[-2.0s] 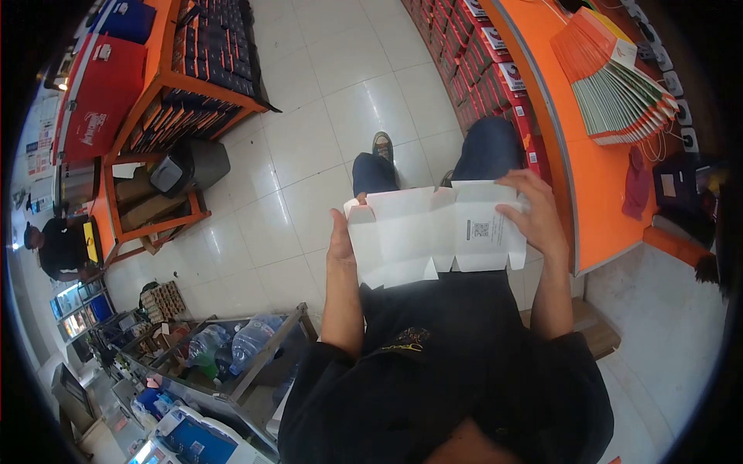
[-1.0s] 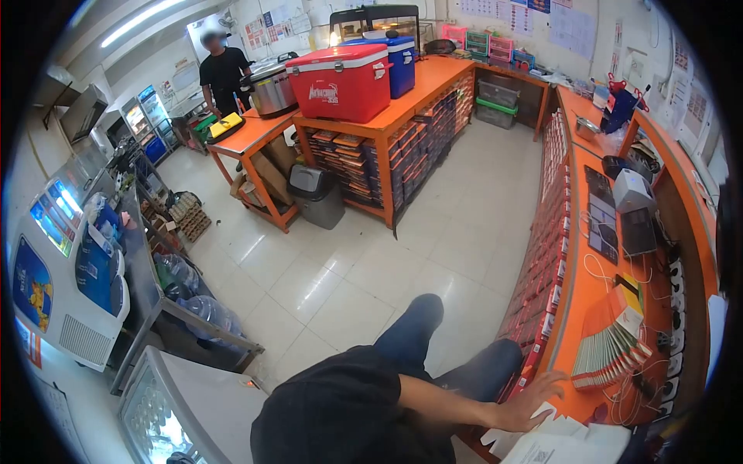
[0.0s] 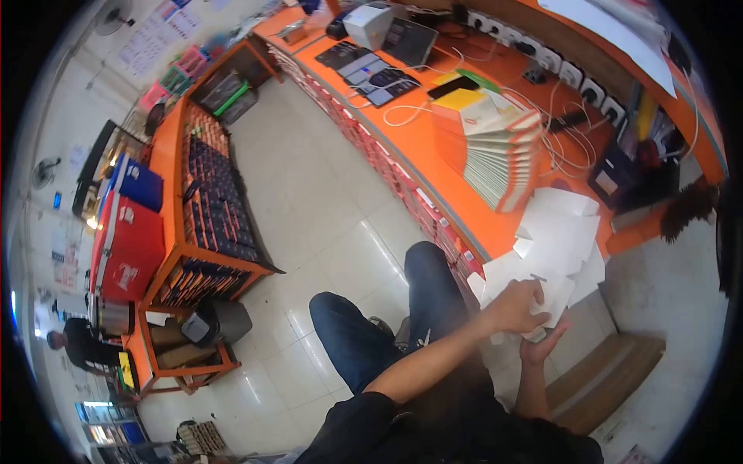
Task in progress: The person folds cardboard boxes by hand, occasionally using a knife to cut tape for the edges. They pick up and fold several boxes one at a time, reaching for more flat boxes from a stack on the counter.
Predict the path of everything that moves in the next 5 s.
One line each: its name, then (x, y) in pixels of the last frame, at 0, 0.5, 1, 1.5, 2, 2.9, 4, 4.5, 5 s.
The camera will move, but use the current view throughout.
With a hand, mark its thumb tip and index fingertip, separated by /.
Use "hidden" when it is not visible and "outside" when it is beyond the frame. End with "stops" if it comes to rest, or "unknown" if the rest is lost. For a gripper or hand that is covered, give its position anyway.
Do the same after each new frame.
stack of flat white cardboard boxes: (546, 264) (547, 269) (543, 274) (468, 301) stops
white, orange and green cardboard box: (555, 258) (547, 264) (538, 273) (498, 244) (297, 316) (327, 309) (326, 308) (326, 316) (331, 315)
left hand: (546, 329)/(538, 302) (510, 337)/(526, 314) (498, 331)/(515, 317) (462, 263)/(452, 256) (328, 352)/(315, 344) (349, 321)/(346, 311) (350, 318)/(352, 312) (347, 324)/(348, 318) (356, 318)/(355, 309)
right hand: (572, 322)/(559, 296) (567, 332)/(555, 302) (564, 337)/(550, 303) (574, 316)/(593, 309) (341, 348)/(326, 328) (359, 305)/(366, 303) (355, 313)/(359, 305) (360, 316)/(364, 310) (358, 318)/(364, 311)

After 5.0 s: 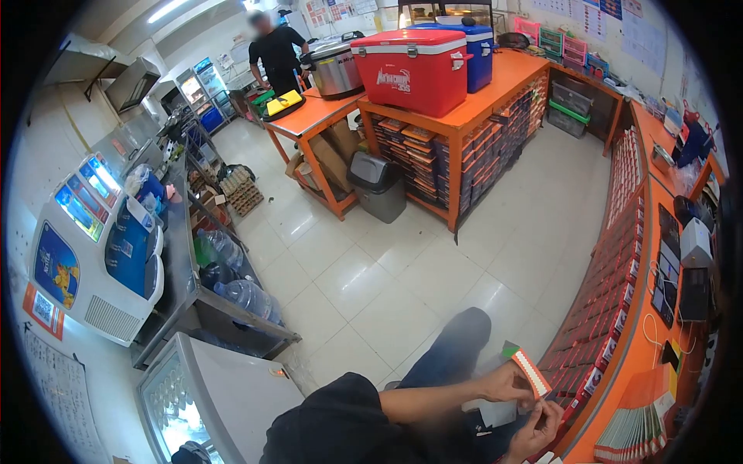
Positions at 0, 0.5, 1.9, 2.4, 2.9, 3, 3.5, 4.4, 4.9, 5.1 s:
white, orange and green cardboard box: (526, 374) (529, 371) (500, 350) (506, 354) (511, 357) (513, 355) (511, 385) (517, 426) (511, 409) (533, 384)
left hand: (531, 398)/(539, 394) (531, 397)/(542, 394) (505, 360)/(506, 363) (564, 248)/(565, 246) (502, 362)/(505, 359) (504, 358)/(507, 357) (496, 388)/(484, 386) (485, 442)/(497, 430) (509, 417)/(507, 409) (504, 422)/(504, 416)

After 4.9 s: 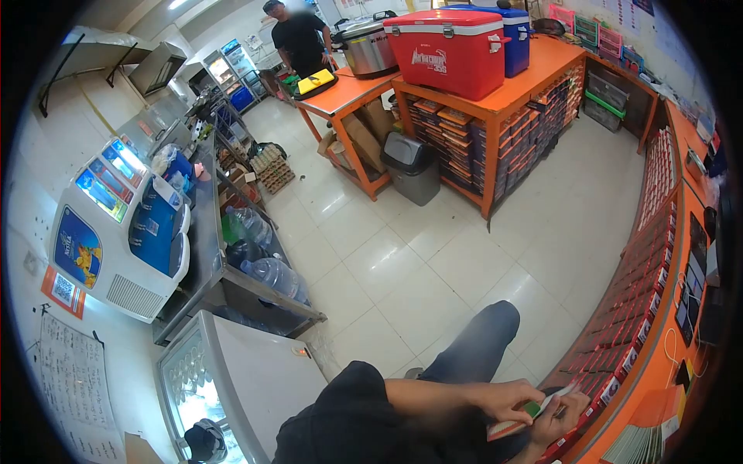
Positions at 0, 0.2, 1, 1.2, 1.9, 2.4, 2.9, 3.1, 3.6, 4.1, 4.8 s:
white, orange and green cardboard box: (531, 415) (555, 391) (517, 382) (501, 366) (492, 358) (496, 359) (495, 357) (495, 356) (500, 360) (520, 365) (506, 376)
left hand: (527, 423)/(527, 414) (522, 427)/(522, 421) (482, 433)/(478, 429) (481, 430)/(477, 427) (482, 422)/(477, 425) (488, 424)/(482, 424) (475, 419)/(476, 418) (476, 417)/(474, 416) (481, 419)/(481, 417) (513, 404)/(510, 387) (497, 398)/(497, 396)
right hand: (553, 399)/(556, 402) (556, 406)/(572, 404) (491, 435)/(495, 430) (492, 432)/(496, 429) (491, 422)/(492, 423) (490, 424)/(496, 422) (486, 424)/(488, 427) (486, 423)/(484, 427) (486, 422)/(486, 424) (477, 418)/(478, 421) (516, 399)/(515, 401)

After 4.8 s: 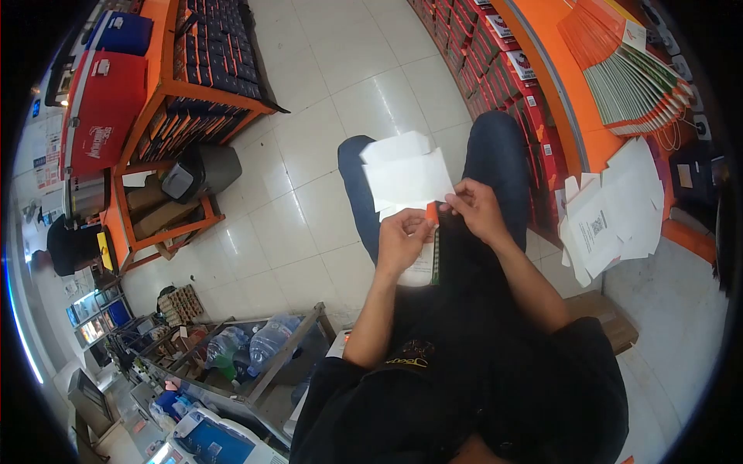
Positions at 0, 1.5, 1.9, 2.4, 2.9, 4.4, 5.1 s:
left hand: (432, 221)/(430, 217) (433, 214)/(430, 210) (438, 217)/(436, 212) (445, 222)/(444, 217) (439, 217)/(442, 213) (442, 211)/(451, 205) (446, 194)/(447, 195)
right hand: (447, 197)/(449, 197) (442, 207)/(445, 205) (448, 212)/(453, 210) (445, 210)/(449, 208) (444, 206)/(447, 208) (452, 200)/(457, 191) (454, 210)/(453, 204)

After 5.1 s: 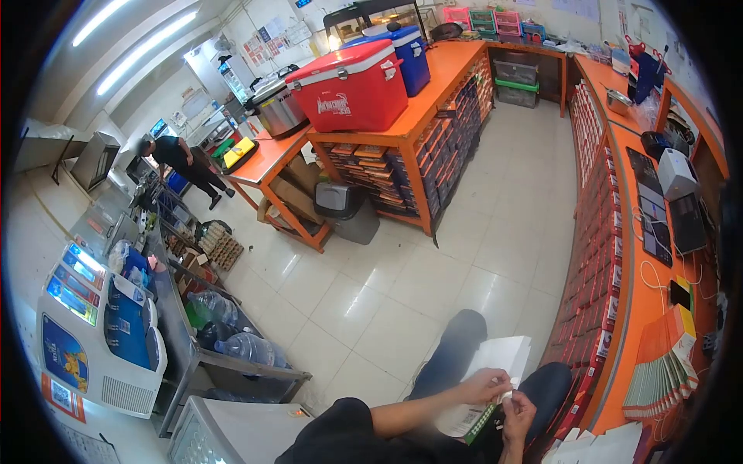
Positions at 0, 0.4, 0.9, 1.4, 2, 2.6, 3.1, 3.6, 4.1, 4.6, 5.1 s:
white, orange and green cardboard box: (488, 377) (496, 377) (513, 390) (488, 418) (498, 404) (503, 398) (509, 422) (508, 426) (498, 436) (492, 440) (519, 401)
left hand: (509, 388)/(507, 390) (510, 396)/(512, 388) (511, 403)/(516, 396) (506, 412)/(509, 409) (509, 408)/(520, 395) (519, 401)/(525, 392) (515, 397)/(523, 386) (510, 402)/(515, 396) (504, 405)/(508, 399) (501, 413)/(507, 405) (518, 397)/(518, 390)
right hand: (504, 400)/(506, 397) (515, 397)/(517, 395) (513, 399)/(515, 399) (511, 411)/(509, 412) (516, 409)/(517, 411) (527, 402)/(530, 401) (528, 403)/(530, 401) (525, 403)/(521, 402) (515, 407)/(512, 409) (511, 414)/(513, 414) (531, 404)/(535, 405)

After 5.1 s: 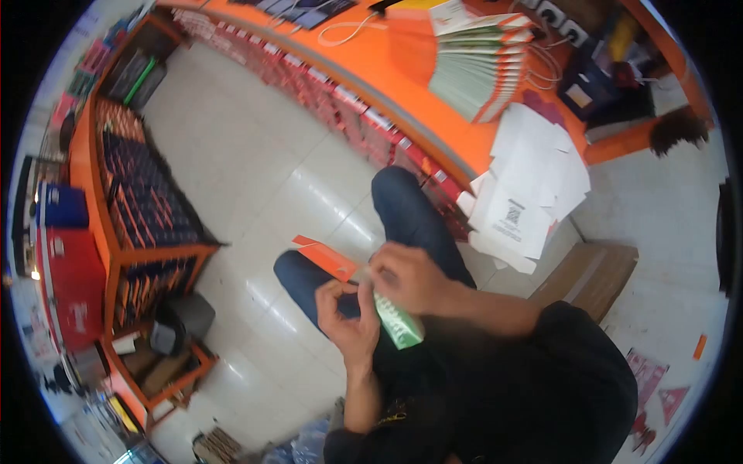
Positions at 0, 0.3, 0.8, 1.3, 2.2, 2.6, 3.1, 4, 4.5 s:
white, orange and green cardboard box: (366, 290) (368, 248) (361, 295) (361, 313) (384, 309) (360, 287) (399, 310) (397, 321) (397, 322)
left hand: (362, 286)/(352, 284) (355, 286)/(356, 279) (360, 284)/(361, 281) (363, 289)/(361, 287) (389, 303)/(388, 304) (359, 290)/(352, 284) (368, 292)/(357, 291) (372, 295)/(364, 292) (375, 292)/(370, 291)
right hand: (376, 277)/(381, 272) (374, 286)/(372, 278) (371, 284)/(366, 277) (371, 284)/(368, 283) (389, 290)/(382, 273) (379, 273)/(355, 264) (382, 284)/(370, 267) (370, 285)/(374, 276) (372, 286)/(378, 274)

